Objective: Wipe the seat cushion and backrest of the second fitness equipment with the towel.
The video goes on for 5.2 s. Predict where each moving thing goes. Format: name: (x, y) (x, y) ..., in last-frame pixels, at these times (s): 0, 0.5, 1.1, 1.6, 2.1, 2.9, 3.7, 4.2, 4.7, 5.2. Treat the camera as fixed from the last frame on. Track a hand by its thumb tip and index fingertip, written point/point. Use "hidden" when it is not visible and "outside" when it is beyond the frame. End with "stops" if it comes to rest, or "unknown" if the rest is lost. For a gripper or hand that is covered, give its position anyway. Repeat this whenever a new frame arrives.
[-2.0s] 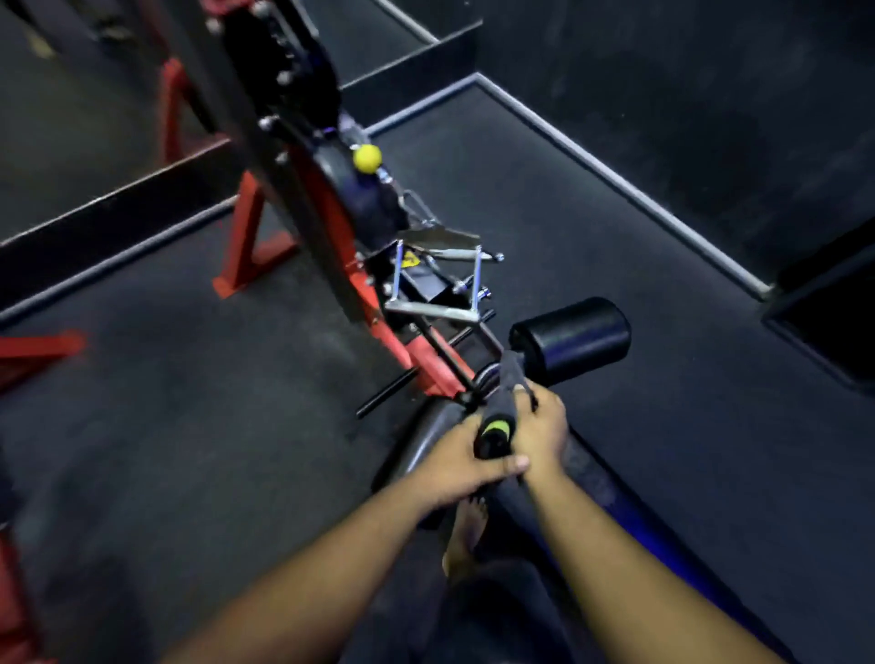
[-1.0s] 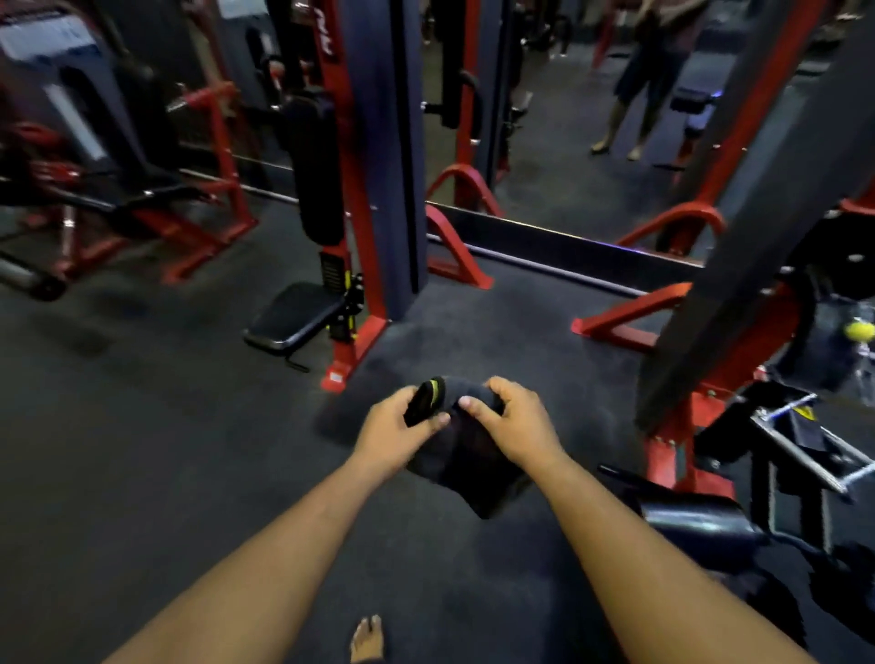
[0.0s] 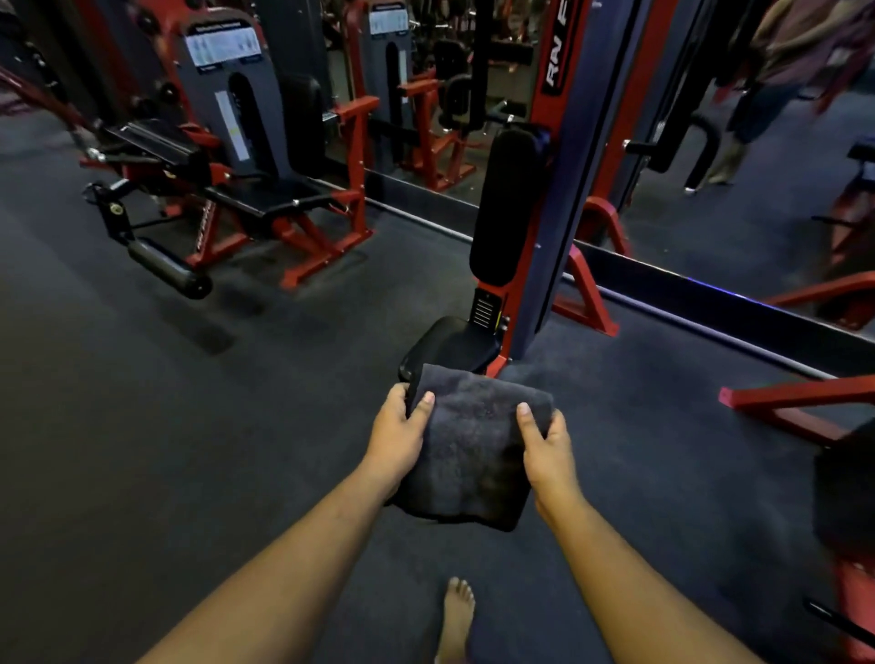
dark gray towel with green underside: (472, 445) (460, 375) (449, 362) (463, 357) (470, 355) (453, 325) (469, 346) (461, 358) (466, 348) (460, 339)
left hand: (432, 393)/(432, 394) (432, 353)/(423, 355) (417, 348)/(419, 348) (432, 358)/(431, 343) (437, 355)/(433, 342) (437, 357)/(428, 342) (438, 356)/(429, 341) (437, 350)/(429, 340) stops
right hand: (522, 404)/(524, 403) (490, 361)/(501, 370) (429, 347)/(456, 342) (456, 347)/(467, 338) (459, 345)/(472, 335) (431, 323)/(434, 313) (450, 350)/(463, 337) (440, 359)/(453, 347) (447, 348)/(456, 335) (439, 338)/(448, 325)

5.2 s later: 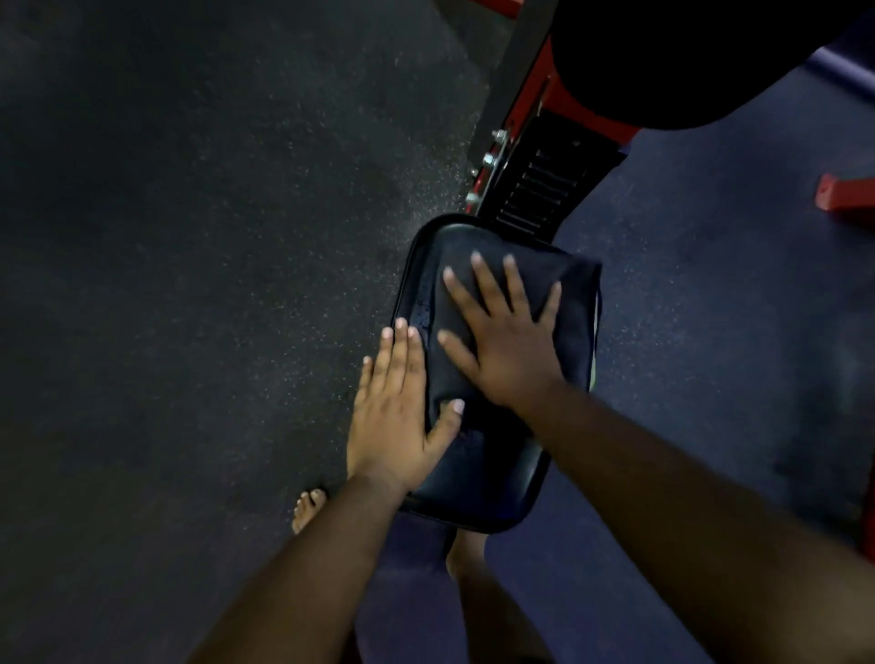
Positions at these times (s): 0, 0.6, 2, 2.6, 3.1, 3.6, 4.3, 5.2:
dark gray towel with green underside: (513, 326) (433, 454) (559, 302) (477, 258) (462, 272) (524, 305) (517, 476) hidden
left hand: (457, 395)/(410, 331) (336, 378)/(314, 334) (448, 403)/(424, 336) (446, 401)/(410, 333) (448, 397)/(392, 329) (444, 393)/(399, 328) (398, 513)/(365, 451) unknown
right hand: (446, 327)/(458, 267) (370, 493)/(376, 414) (506, 279)/(541, 231) (403, 263)/(412, 211) (384, 292)/(389, 238) (438, 307)/(459, 249) (491, 536)/(472, 485) unknown

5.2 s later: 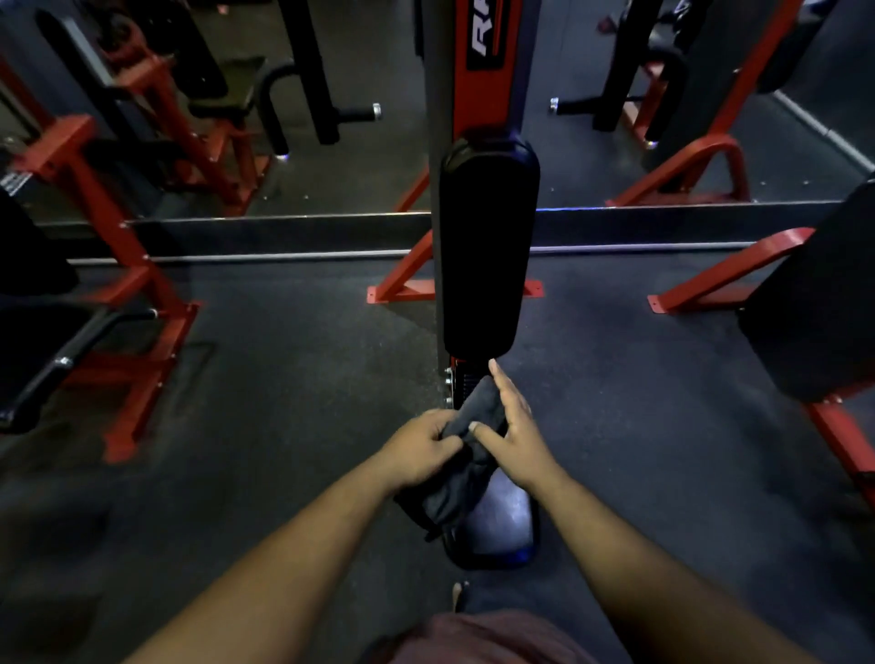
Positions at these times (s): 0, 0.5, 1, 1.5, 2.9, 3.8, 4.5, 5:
dark gray towel with green underside: (458, 459) (455, 334) (466, 211) (462, 178) (478, 319) (468, 268) (491, 314) (482, 248)
left hand: (460, 445)/(470, 442) (430, 326)/(434, 310) (442, 162)/(449, 160) (474, 127)/(512, 110) (455, 200)/(491, 212) (460, 202)/(495, 211) (463, 196)/(485, 206) (471, 199)/(527, 190)
right hand: (473, 425)/(490, 368) (479, 302)/(498, 298) (519, 169)/(549, 173) (437, 154)/(501, 139) (510, 290)/(531, 314) (486, 242)/(522, 258) (523, 285)/(534, 302) (508, 223)/(539, 242)

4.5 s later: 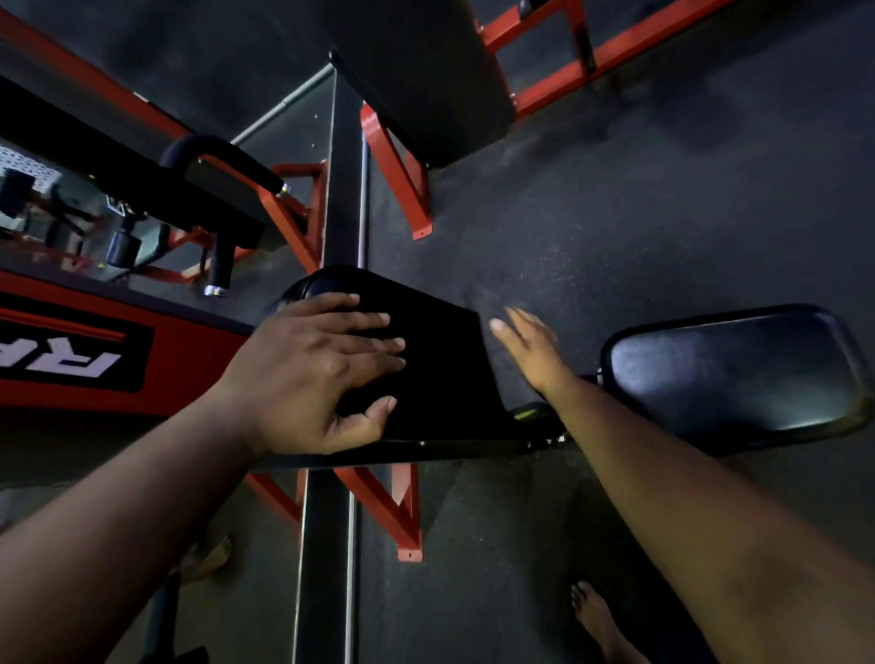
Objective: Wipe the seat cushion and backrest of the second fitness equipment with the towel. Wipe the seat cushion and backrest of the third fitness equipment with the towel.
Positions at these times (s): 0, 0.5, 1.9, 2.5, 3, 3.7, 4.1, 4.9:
dark gray towel with green underside: (520, 367) (450, 371) (494, 361) (342, 330) (378, 491) outside outside outside
left hand: (387, 393)/(396, 358) (399, 374)/(393, 273) (412, 374)/(401, 277) (242, 319)/(217, 266) (295, 468)/(264, 425) outside outside outside
right hand: (487, 318)/(494, 310) (417, 325)/(443, 283) (463, 318)/(475, 286) (260, 297)/(273, 257) (344, 511)/(294, 456) outside/(393, 610) outside outside

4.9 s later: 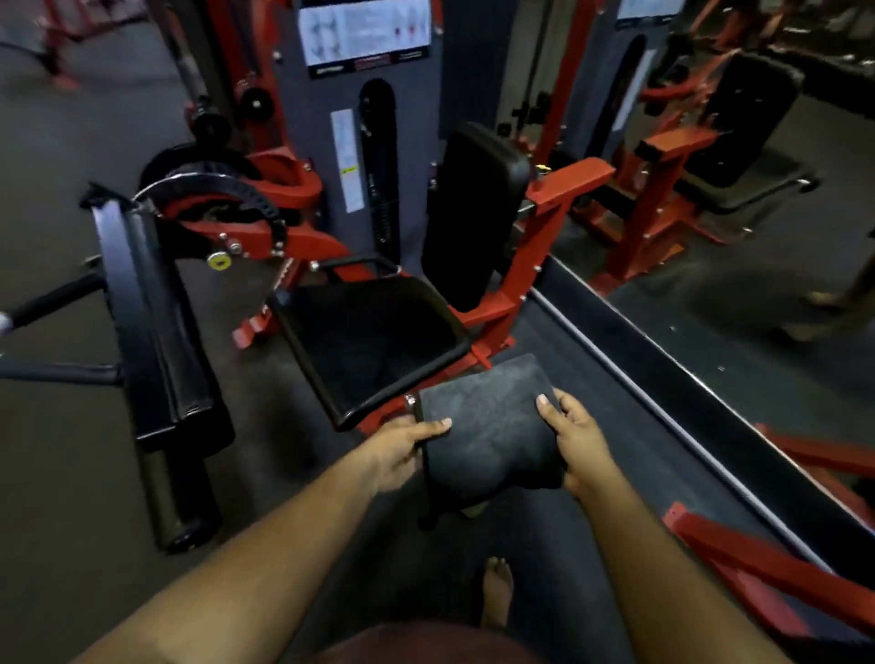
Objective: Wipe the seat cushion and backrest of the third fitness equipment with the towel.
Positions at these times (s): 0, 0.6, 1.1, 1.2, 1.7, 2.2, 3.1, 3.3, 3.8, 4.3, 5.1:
dark gray towel with green underside: (489, 433) (400, 362) (336, 345) (338, 352) (319, 341) (316, 324) (300, 309) (336, 292) (378, 300) (388, 319) (390, 355)
left hand: (452, 427)/(455, 419) (369, 376)/(363, 383) (329, 396)/(326, 403) (324, 394)/(314, 401) (323, 378)/(298, 387) (332, 362)/(300, 360) (338, 362)/(308, 357) (338, 362)/(308, 356) (338, 361)/(309, 357) (334, 358)/(308, 355) (353, 360)/(329, 347)
right hand: (537, 400)/(531, 395) (411, 333)/(409, 319) (316, 357)/(304, 327) (318, 381)/(305, 354) (307, 362)/(290, 352) (306, 344)/(289, 327) (284, 330)/(271, 311) (321, 307)/(317, 286) (356, 305)/(363, 289) (366, 327)/(376, 310) (373, 368)/(375, 344)

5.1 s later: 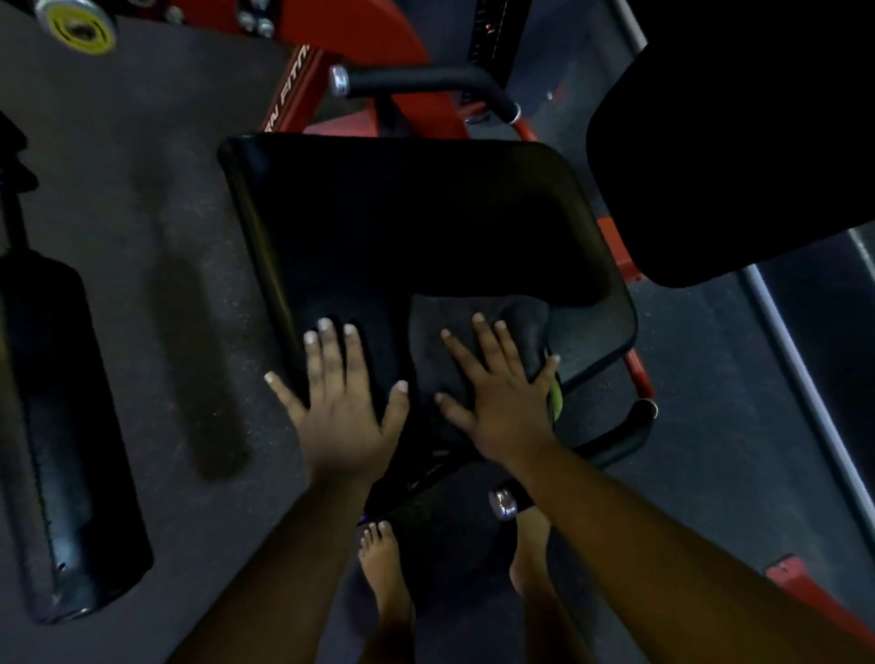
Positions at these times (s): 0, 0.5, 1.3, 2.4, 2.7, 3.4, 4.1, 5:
dark gray towel with green underside: (481, 370) (572, 274) (540, 242) (581, 297) (542, 209) (549, 309) (525, 243) (460, 261)
left hand: (398, 380)/(348, 328) (462, 283)/(429, 220) (464, 286)/(427, 231) (463, 289)/(428, 231) (463, 290)/(429, 230) (464, 289)/(429, 231) (462, 289)/(426, 230) (388, 366)/(328, 316)
right hand: (438, 395)/(452, 331) (536, 259)/(560, 223) (474, 261)/(507, 211) (546, 304)/(574, 261) (499, 207)/(519, 170) (509, 331)/(515, 285) (473, 256)/(477, 209) (420, 276)/(422, 224)

